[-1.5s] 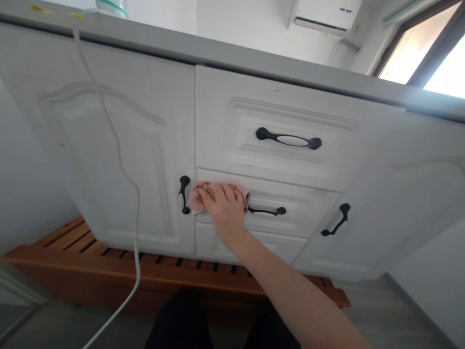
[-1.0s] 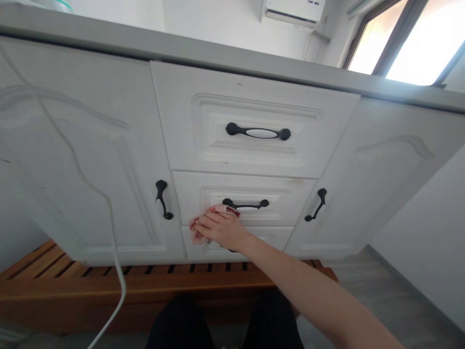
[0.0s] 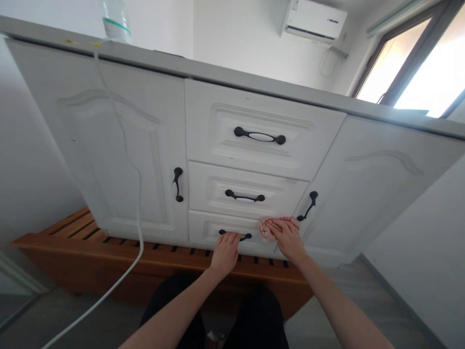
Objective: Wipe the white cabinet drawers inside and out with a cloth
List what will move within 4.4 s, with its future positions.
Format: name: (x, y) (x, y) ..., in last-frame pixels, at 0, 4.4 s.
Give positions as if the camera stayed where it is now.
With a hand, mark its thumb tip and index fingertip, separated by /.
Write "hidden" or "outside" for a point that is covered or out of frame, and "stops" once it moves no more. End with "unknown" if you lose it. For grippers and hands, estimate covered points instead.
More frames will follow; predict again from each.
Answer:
pink patterned cloth: (275, 228) (192, 291)
right hand: (279, 234)/(266, 224) (192, 290)/(200, 284)

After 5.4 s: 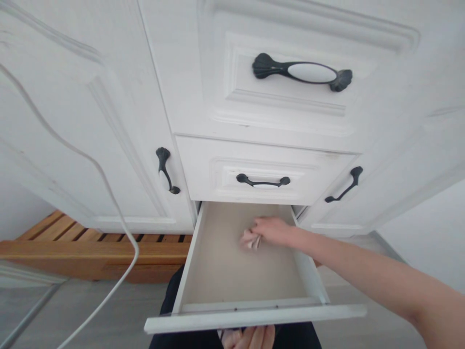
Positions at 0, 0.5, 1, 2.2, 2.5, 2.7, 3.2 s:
pink patterned cloth: (251, 238) (261, 232) hidden (300, 331) (305, 308) (308, 297) (281, 310)
white drawer with black handle: hidden (246, 284) (252, 284) (246, 279) (246, 279) (250, 261) (247, 221)
right hand: (259, 241)/(256, 242) (271, 236)/(264, 234) unknown

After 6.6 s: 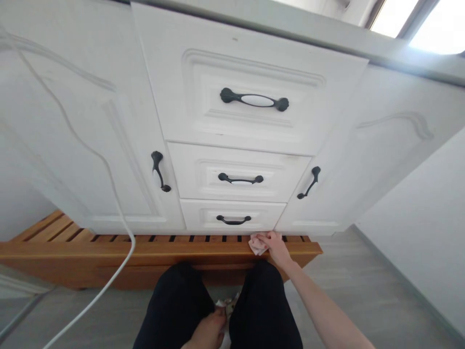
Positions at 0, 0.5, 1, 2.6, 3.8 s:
pink patterned cloth: (259, 243) (243, 295) (240, 307) (229, 330) (237, 273)
left hand: (221, 337)/(227, 330) (239, 289)/(240, 282) (231, 292)/(241, 289) (235, 233)/(243, 221) (237, 234)/(241, 221)
right hand: (266, 242)/(259, 238) (250, 292)/(245, 277) (251, 308)/(256, 278) (232, 317)/(230, 316) (244, 280)/(239, 270)

